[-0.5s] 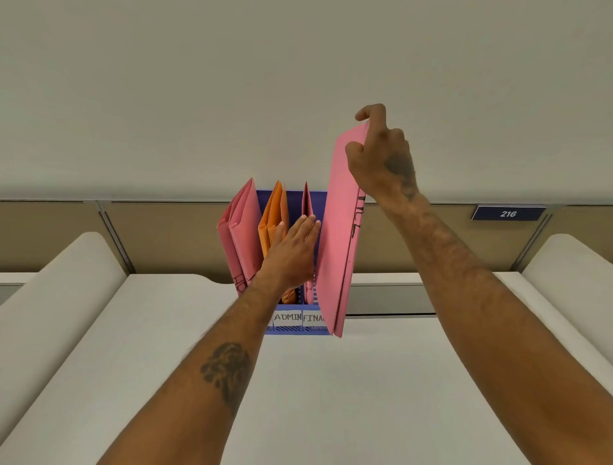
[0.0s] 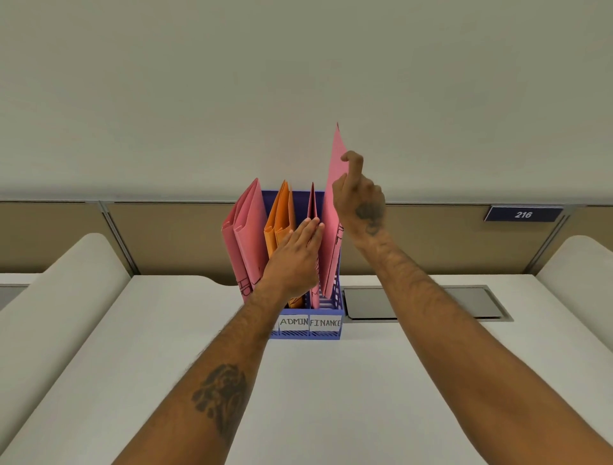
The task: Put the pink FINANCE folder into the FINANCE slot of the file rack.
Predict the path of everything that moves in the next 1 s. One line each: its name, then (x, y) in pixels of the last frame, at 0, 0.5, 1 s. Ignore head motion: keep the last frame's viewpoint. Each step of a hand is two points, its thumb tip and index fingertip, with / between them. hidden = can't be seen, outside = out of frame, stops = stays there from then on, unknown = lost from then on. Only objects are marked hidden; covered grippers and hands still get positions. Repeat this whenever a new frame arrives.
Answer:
pink FINANCE folder: (332, 219) (326, 244) (327, 251)
right hand: (346, 174)/(348, 158) (321, 224)/(329, 210) (329, 222)/(332, 213)

